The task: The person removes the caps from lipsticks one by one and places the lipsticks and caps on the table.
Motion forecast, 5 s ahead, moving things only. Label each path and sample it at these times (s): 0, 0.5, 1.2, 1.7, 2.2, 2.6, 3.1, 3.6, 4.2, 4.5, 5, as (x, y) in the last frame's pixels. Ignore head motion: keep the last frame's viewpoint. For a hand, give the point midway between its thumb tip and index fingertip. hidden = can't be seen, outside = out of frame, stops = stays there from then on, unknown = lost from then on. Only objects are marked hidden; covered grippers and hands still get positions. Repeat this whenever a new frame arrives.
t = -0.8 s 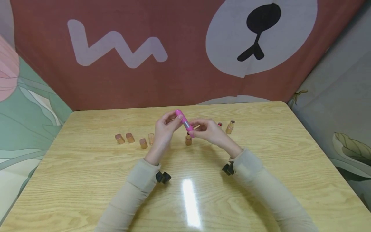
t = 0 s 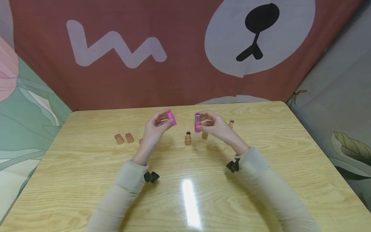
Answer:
pink lipstick cap: (172, 119) (164, 120) (149, 124) (135, 125) (125, 128) (117, 129) (109, 130) (105, 132) (106, 135) (107, 136) (109, 138)
pink and silver lipstick tube: (198, 123) (204, 119) (213, 116) (221, 114) (226, 113) (230, 112) (236, 113) (240, 116) (242, 120) (243, 122) (242, 124)
left hand: (173, 115) (166, 116) (150, 120) (137, 120) (126, 123) (119, 124) (111, 126) (106, 128) (108, 132) (109, 134) (111, 136)
right hand: (198, 121) (204, 118) (214, 115) (221, 113) (226, 111) (230, 110) (237, 110) (242, 113) (243, 118) (243, 121) (244, 123)

